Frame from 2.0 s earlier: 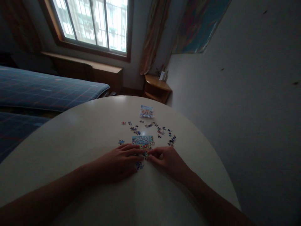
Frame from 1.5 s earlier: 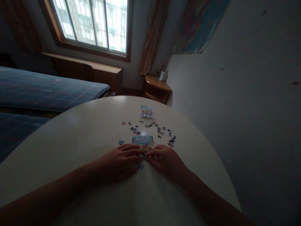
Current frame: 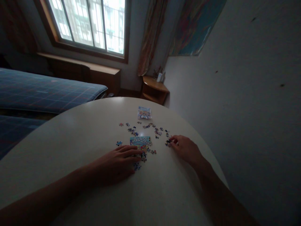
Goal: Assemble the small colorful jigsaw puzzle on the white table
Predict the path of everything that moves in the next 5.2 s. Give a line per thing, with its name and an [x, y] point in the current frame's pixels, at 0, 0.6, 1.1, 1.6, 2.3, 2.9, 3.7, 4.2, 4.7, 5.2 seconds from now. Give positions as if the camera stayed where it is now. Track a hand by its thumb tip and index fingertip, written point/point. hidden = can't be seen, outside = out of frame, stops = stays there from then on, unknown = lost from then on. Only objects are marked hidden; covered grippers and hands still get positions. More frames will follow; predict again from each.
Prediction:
dark patterned puzzle piece: [168, 144] [168, 144] [164, 144] [163, 147] [154, 151] [144, 156] stops
left hand: [132, 170]/[143, 162] [132, 169]/[143, 162] [132, 170]/[143, 162] [133, 170]/[142, 167] [135, 160]/[139, 160] [142, 162]/[144, 162] [137, 159]/[137, 162] [136, 159]/[137, 162] [135, 159]/[138, 162] [133, 168]/[142, 163]
right hand: [172, 143]/[170, 141] [170, 143]/[169, 143] [166, 147]/[161, 142] [166, 148]/[164, 148] [156, 153]/[155, 154] [145, 159]/[145, 159] [146, 162]/[143, 163] [146, 163]/[144, 165] [145, 166]/[142, 165] [174, 137]/[172, 138]

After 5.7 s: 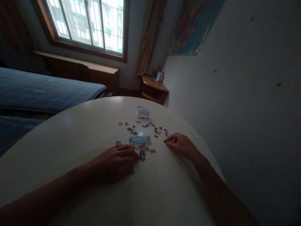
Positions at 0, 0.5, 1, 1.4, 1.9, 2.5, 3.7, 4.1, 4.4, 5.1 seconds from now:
pink and white puzzle piece: [158, 132] [158, 132] [158, 132] [156, 134] [156, 138] [158, 141] [158, 142] [158, 144] [159, 145] hidden
left hand: [131, 169]/[139, 164] [129, 167]/[136, 165] [128, 152]/[133, 152] [129, 154]/[135, 153] [129, 153]/[135, 153] [129, 154]/[135, 153] [130, 162]/[136, 153] [129, 164]/[137, 154] [129, 163]/[137, 153] [128, 155]/[135, 146]
right hand: [168, 143]/[166, 142] [167, 142]/[166, 143] [158, 141]/[156, 137] [157, 140]/[156, 133] [157, 141]/[154, 138] [159, 143]/[157, 141] [158, 143]/[157, 140] [159, 145]/[158, 142] [161, 145]/[161, 145] [156, 140]/[155, 129]

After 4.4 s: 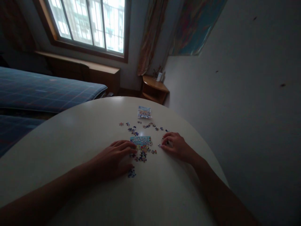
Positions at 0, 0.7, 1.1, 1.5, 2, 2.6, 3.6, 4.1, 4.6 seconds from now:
dark multicolored puzzle piece: [157, 129] [157, 128] [157, 127] [157, 127] [157, 132] [156, 135] [150, 135] [136, 144] [132, 145]
left hand: [130, 165]/[138, 154] [129, 156]/[136, 147] [129, 157]/[135, 148] [130, 157]/[136, 145] [129, 157]/[136, 145] [129, 157]/[135, 146] [130, 149]/[133, 143] [133, 145]/[133, 145] [127, 145]/[129, 145]
right hand: [162, 146]/[162, 146] [157, 141]/[156, 129] [161, 140]/[157, 130] [156, 136]/[156, 126] [158, 135]/[156, 130] [158, 135]/[157, 135] [149, 137]/[148, 134] [137, 146]/[136, 144] [137, 160]/[134, 153]

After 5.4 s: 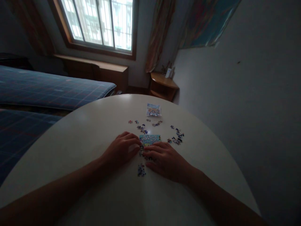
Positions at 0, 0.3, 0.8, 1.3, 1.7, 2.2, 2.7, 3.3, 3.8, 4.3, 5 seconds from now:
small blue section of joined puzzle pieces: [142, 170] [142, 170] [142, 170] [142, 170] [142, 170] [142, 170] [142, 169] [143, 166] [144, 164] [144, 160] [144, 161]
left hand: [138, 147]/[141, 146] [139, 149]/[142, 151] [138, 148]/[143, 150] [137, 152]/[143, 152] [137, 151]/[142, 152] [137, 152]/[142, 152] [137, 152]/[142, 152] [136, 157]/[144, 153] [136, 159]/[144, 153] [136, 160]/[144, 153] [135, 161]/[145, 157]
right hand: [147, 164]/[142, 155] [147, 164]/[143, 155] [147, 164]/[143, 156] [147, 165]/[142, 155] [148, 164]/[143, 156] [148, 164]/[143, 155] [145, 170]/[142, 155] [143, 171]/[143, 162] [145, 169]/[145, 160] [146, 164]/[145, 158] [147, 167]/[144, 164]

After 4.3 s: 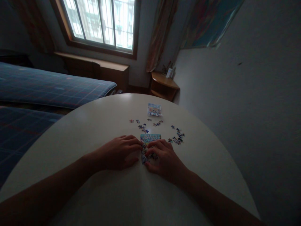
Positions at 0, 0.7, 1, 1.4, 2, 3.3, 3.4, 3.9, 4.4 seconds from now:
partly assembled colorful jigsaw puzzle: [150, 141] [150, 141] [150, 141] [150, 141] [150, 141] [150, 141] [150, 141] [151, 147] [147, 151]
small blue section of joined puzzle pieces: [144, 159] [145, 160] [145, 161] [145, 161] [145, 161] [145, 161] [145, 161] [144, 162] [139, 168]
dark purple puzzle piece: [140, 127] [140, 127] [140, 127] [140, 127] [140, 127] [139, 128] [137, 127] [133, 129] [134, 129]
left hand: [136, 159]/[145, 153] [136, 160]/[146, 156] [136, 161]/[146, 156] [137, 159]/[147, 155] [130, 137]/[133, 129] [137, 128]/[138, 127] [136, 128]/[137, 127] [130, 128]/[132, 126] [129, 124]/[131, 117]
right hand: [147, 163]/[146, 157] [148, 166]/[145, 163] [151, 165]/[150, 164] [149, 167]/[146, 164] [152, 167]/[147, 146] [165, 156]/[164, 148] [165, 156]/[166, 151] [165, 157]/[159, 147] [163, 162]/[156, 152]

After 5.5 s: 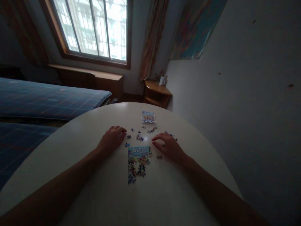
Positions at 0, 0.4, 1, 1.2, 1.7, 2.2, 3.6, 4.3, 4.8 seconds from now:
pale multicolored puzzle piece: [143, 127] [143, 126] [142, 128] [146, 135] [149, 156] stops
left hand: [125, 133]/[126, 133] [124, 133]/[125, 133] [138, 159]/[144, 152] [136, 169]/[147, 163] [135, 171]/[146, 165] [135, 173]/[146, 165] [129, 138]/[131, 134] [127, 139]/[127, 137] [128, 140]/[128, 139]
right hand: [153, 142]/[152, 141] [145, 128]/[146, 127] [143, 129]/[145, 129] [148, 136]/[148, 136] [152, 157]/[149, 158] [151, 158]/[149, 157] [151, 163]/[148, 160] [153, 159]/[147, 158] [153, 159]/[147, 158]

